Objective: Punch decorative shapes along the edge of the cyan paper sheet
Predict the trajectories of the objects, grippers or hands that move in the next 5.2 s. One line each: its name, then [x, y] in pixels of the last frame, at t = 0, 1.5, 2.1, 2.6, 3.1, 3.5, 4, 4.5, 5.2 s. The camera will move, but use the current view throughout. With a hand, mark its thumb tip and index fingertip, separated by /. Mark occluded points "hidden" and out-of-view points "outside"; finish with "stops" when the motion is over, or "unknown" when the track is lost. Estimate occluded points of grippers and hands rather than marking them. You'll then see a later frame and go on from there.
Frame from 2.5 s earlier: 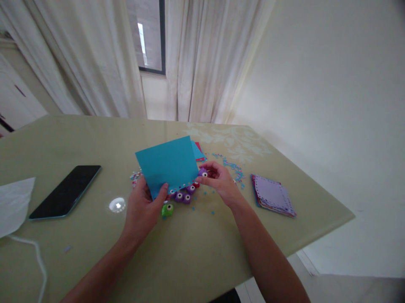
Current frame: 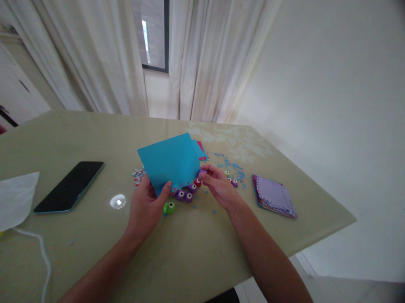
cyan paper sheet: [170, 162] [175, 168] [171, 165] [158, 166] [159, 168] [161, 168] [165, 170] [164, 173] [158, 173]
red craft punch: hidden [223, 179] [197, 183] [198, 178] [194, 184] [193, 185] [189, 186] [189, 185] [208, 170]
left hand: [173, 181]/[164, 177] [163, 177]/[159, 175] [162, 174]/[155, 173] [174, 181]/[171, 184] [177, 184]/[174, 185] [177, 185]/[176, 189] [180, 186]/[179, 191] [181, 185]/[179, 185] [176, 183]/[173, 186]
right hand: [199, 175]/[199, 171] [221, 183]/[218, 181] [194, 191]/[194, 181] [194, 182]/[197, 174] [183, 196]/[187, 181] [182, 199]/[188, 183] [185, 189]/[188, 188] [183, 189]/[184, 187] [203, 174]/[202, 165]

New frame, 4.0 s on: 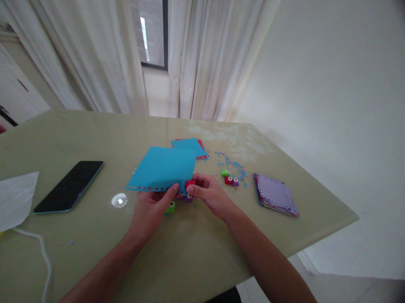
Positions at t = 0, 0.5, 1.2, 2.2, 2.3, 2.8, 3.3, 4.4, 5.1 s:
cyan paper sheet: [165, 169] [164, 172] [158, 172] [170, 162] [168, 168] [164, 158] [160, 159] [161, 171] [162, 171]
red craft punch: [190, 185] [190, 184] [209, 168] [208, 177] stops
green craft punch: [226, 173] [226, 173] hidden [224, 166] [223, 164] [202, 182] [195, 184] [192, 183] [191, 183]
left hand: [180, 185]/[179, 190] [181, 185]/[180, 184] [176, 182]/[173, 185] [174, 182]/[169, 184] [169, 179]/[161, 192] [170, 178]/[160, 188] [175, 183]/[173, 190] [181, 188]/[178, 197] [183, 189]/[180, 199]
right hand: [185, 188]/[188, 187] [184, 188]/[184, 186] [204, 172]/[202, 164] [220, 167]/[218, 161] [216, 164]/[214, 160] [192, 181]/[190, 180] [189, 190]/[186, 181] [188, 184]/[186, 181] [185, 185]/[184, 184]

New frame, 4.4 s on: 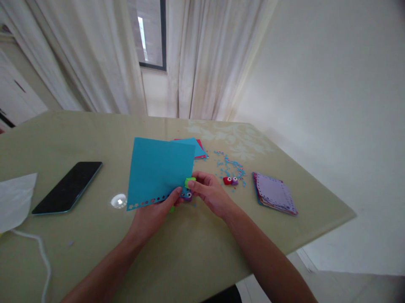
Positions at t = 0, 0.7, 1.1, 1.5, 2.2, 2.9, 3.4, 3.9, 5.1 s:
cyan paper sheet: [160, 171] [161, 171] [155, 170] [147, 169] [146, 168] [159, 167] [161, 173] [165, 169] [154, 162]
green craft punch: [190, 183] [189, 183] [195, 174] [213, 174] stops
red craft punch: [227, 181] [227, 181] [227, 181] [227, 177] [227, 172] [195, 181] [193, 183] [192, 184] [219, 178]
left hand: [180, 188]/[177, 197] [181, 188]/[179, 199] [177, 184]/[175, 197] [173, 182]/[174, 200] [172, 183]/[170, 203] [180, 186]/[175, 203] [181, 192]/[178, 207] [182, 191]/[180, 201] [173, 183]/[169, 195]
right hand: [186, 184]/[185, 181] [184, 185]/[183, 184] [191, 178]/[194, 169] [213, 179]/[208, 172] [226, 178]/[225, 176] [186, 192]/[191, 182] [186, 188]/[187, 185] [183, 189]/[187, 188] [235, 185]/[229, 179]

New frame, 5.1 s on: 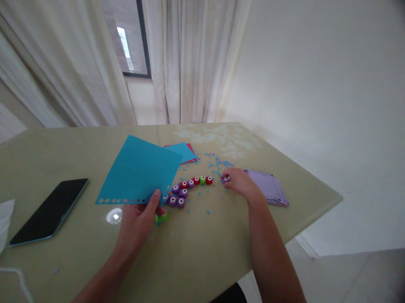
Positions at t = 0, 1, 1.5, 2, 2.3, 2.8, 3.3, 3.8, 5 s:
cyan paper sheet: [140, 172] [148, 173] [150, 174] [152, 174] [153, 174] [152, 174] [155, 176] [156, 182] [102, 177]
purple craft punch: [226, 179] [181, 190] [181, 191] [180, 193] [180, 193] [180, 194] [182, 190] hidden [216, 166]
left hand: [162, 190]/[159, 204] [169, 195]/[166, 207] [168, 195]/[166, 210] [169, 196]/[167, 208] [169, 196]/[167, 212] [168, 195]/[166, 210] [170, 196]/[168, 211] [172, 201]/[172, 213] [133, 181]/[132, 182]
right hand: [227, 184]/[222, 180] [175, 197]/[179, 191] [175, 197]/[181, 193] [174, 198]/[179, 196] [174, 202]/[181, 198] [174, 205]/[178, 199] [176, 195]/[183, 197] [176, 185]/[181, 192] [214, 170]/[209, 163]

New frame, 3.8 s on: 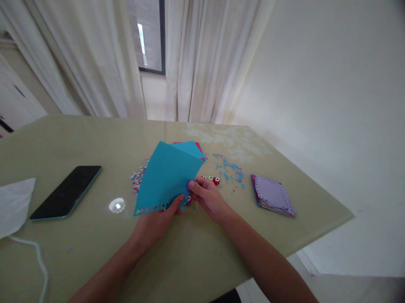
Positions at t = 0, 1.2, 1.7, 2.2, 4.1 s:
cyan paper sheet: [167, 177] [118, 166] [154, 160] [181, 156] [141, 174]
purple craft punch: hidden [225, 168] [210, 173] hidden hidden
purple craft punch: [188, 199] [188, 199] [188, 199] [199, 205] hidden
purple craft punch: [180, 197] [180, 197] [180, 197] [192, 199] hidden
left hand: [181, 197]/[179, 209] [145, 173]/[143, 174] unknown
right hand: [188, 182]/[190, 189] [222, 172]/[218, 164] [203, 171]/[201, 170] [196, 175]/[193, 171] [191, 175]/[192, 175]

